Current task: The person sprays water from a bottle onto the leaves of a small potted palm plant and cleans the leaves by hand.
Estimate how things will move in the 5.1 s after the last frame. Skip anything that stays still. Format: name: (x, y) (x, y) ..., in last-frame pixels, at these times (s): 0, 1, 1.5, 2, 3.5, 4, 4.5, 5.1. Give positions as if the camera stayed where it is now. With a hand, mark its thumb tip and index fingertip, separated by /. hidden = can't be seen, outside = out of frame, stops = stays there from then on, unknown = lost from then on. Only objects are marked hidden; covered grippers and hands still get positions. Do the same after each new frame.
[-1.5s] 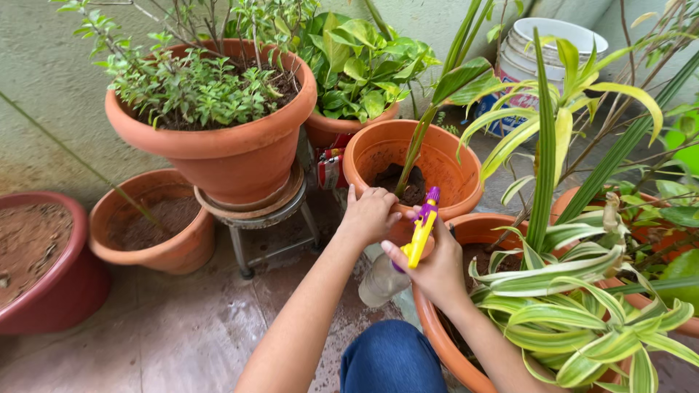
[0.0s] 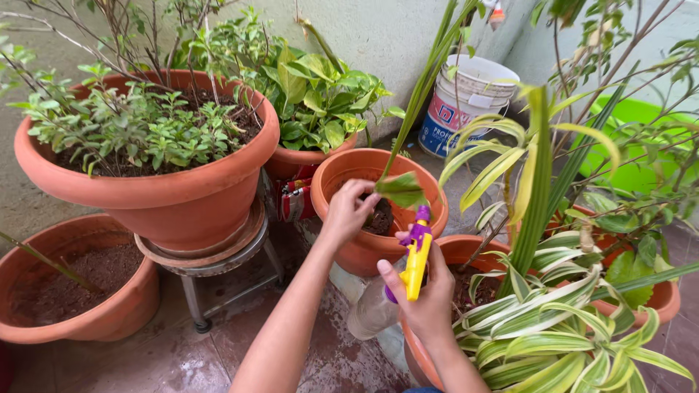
clear spray bottle with yellow and purple trigger: (391, 289) (411, 304) (417, 303) (412, 307) (401, 311) (389, 294) (367, 263) (364, 261)
left hand: (378, 197)/(376, 188) (386, 167)/(388, 169) (380, 163)/(382, 169) (382, 160)/(382, 166) (379, 179)/(374, 167) (380, 165)/(380, 164) stops
right hand: (382, 265)/(404, 237) (422, 273)/(409, 251) (423, 265)/(410, 251) (426, 265)/(410, 261) (395, 267)/(389, 258) (380, 253)/(409, 221) (355, 260)/(369, 220) (352, 250)/(367, 218)

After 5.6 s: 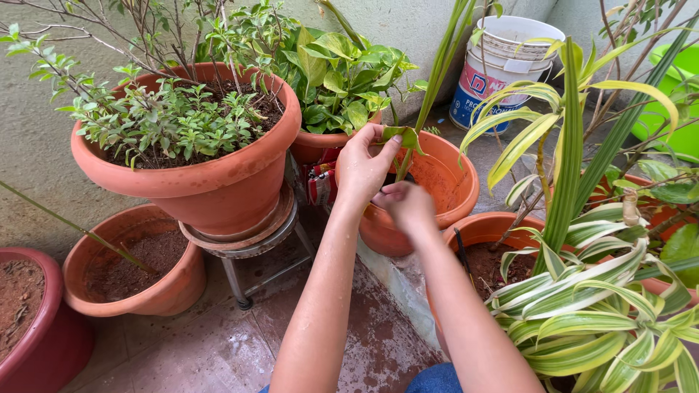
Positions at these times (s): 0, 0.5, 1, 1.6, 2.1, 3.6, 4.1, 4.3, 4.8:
clear spray bottle with yellow and purple trigger: (373, 225) (351, 214) stops
left hand: (396, 140)/(391, 137) (407, 138)/(402, 136) (383, 123)/(378, 127) (400, 133)/(393, 123) (403, 128)/(399, 126) (395, 121)/(390, 110) (380, 118)/(380, 109) (365, 119)/(367, 110) (359, 122)/(360, 115)
right hand: (373, 198)/(387, 194) (420, 125)/(423, 114) (425, 129)/(427, 120) (419, 128)/(420, 121) (414, 130)/(415, 119) (408, 120)/(407, 116) (409, 104)/(409, 104) (396, 125)/(400, 114) (383, 119)/(382, 111)

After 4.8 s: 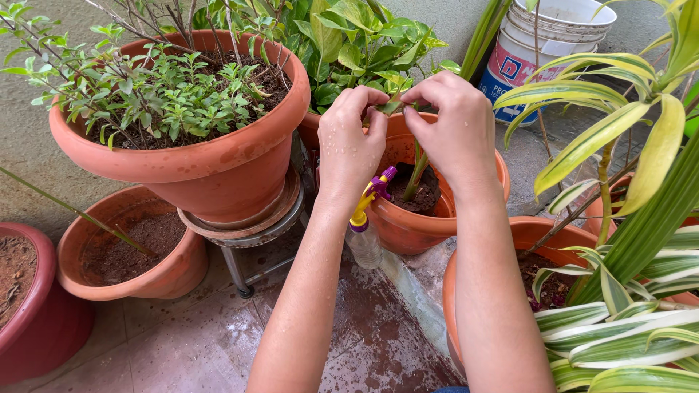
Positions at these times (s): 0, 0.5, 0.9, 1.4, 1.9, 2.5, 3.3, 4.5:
left hand: (378, 108)/(380, 100) (397, 104)/(392, 100) (395, 106)/(391, 105) (396, 105)/(393, 99) (393, 102)/(388, 99) (406, 107)/(398, 99) (394, 105)/(389, 103) (407, 105)/(408, 90)
right hand: (408, 106)/(407, 96) (406, 105)/(408, 94) (404, 103)/(409, 97) (404, 106)/(406, 90) (412, 91)/(413, 91) (413, 90)/(414, 88) (402, 92)/(415, 82) (420, 107)/(429, 87)

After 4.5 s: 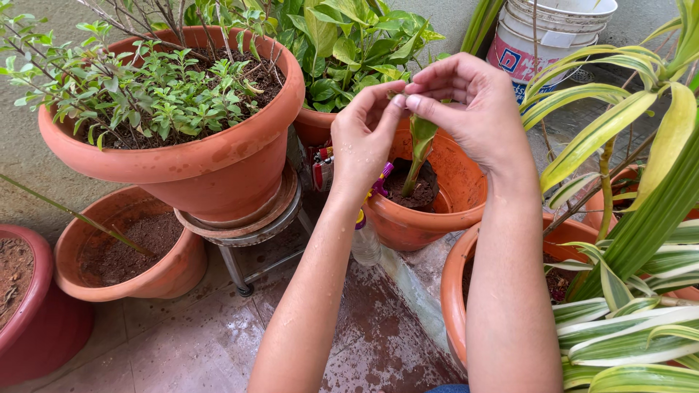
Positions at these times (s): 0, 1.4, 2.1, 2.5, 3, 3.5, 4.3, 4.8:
clear spray bottle with yellow and purple trigger: (364, 231) (364, 231) (353, 246) (343, 286) (442, 351) (530, 353) (417, 325) (430, 327)
left hand: (401, 99)/(401, 84) (394, 199)/(371, 153) (370, 206)/(362, 188) (414, 126)/(391, 101) (470, 156)/(437, 144) (485, 168)/(448, 159) (416, 166)/(383, 165) (426, 163)/(399, 167)
right hand: (414, 100)/(422, 80) (471, 72)/(468, 60) (400, 155)/(418, 127) (389, 225)/(422, 153) (390, 226)/(445, 167) (403, 216)/(440, 177) (364, 243)/(377, 231) (371, 231)/(379, 222)

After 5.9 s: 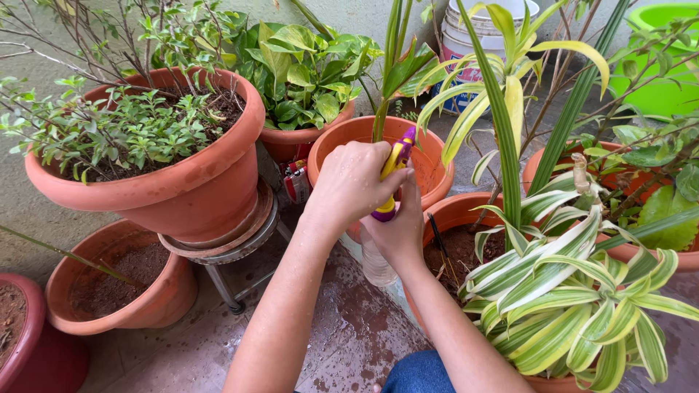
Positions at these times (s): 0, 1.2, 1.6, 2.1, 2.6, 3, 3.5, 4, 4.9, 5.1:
clear spray bottle with yellow and purple trigger: (382, 224) (362, 231) (368, 228) (370, 221) (371, 227) (374, 225) (363, 235) (330, 274) (388, 231) (384, 227)
left hand: (411, 172)/(382, 170) (342, 121)/(335, 123) (350, 112)/(336, 103) (395, 41)/(384, 36) (349, 43)/(342, 36) outside (303, 76)/(298, 59) (250, 80)/(255, 68) (240, 92)/(306, 102) (333, 129)/(308, 122)
right hand: (356, 206)/(401, 159) (335, 221)/(360, 183) (344, 206)/(370, 174) (351, 203)/(374, 176) (347, 205)/(371, 172) (350, 203)/(376, 169) (335, 220)/(354, 180) (304, 284)/(309, 207) (377, 220)/(389, 200) (361, 217)/(383, 173)

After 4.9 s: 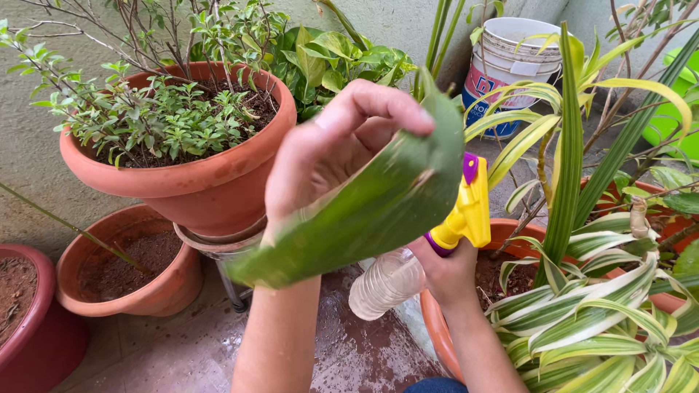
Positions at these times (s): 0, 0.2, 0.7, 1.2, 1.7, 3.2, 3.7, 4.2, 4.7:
clear spray bottle with yellow and purple trigger: (421, 251) (424, 248) (444, 375) (420, 386) outside outside outside outside outside
left hand: (346, 102)/(402, 118) (406, 145)/(377, 135) (404, 158)/(419, 128) (399, 173)/(407, 127) (402, 157)/(413, 99) (370, 167)/(372, 167) (338, 202)/(327, 200) (361, 214)/(350, 212) (370, 214)/(358, 217)
right hand: (411, 238)/(424, 218) (400, 234)/(427, 191) (422, 375)/(457, 254) (400, 348)/(414, 288) (424, 342)/(431, 290) (439, 372)/(445, 327) (416, 360)/(425, 321) (379, 348)/(395, 326) (364, 359)/(383, 317)

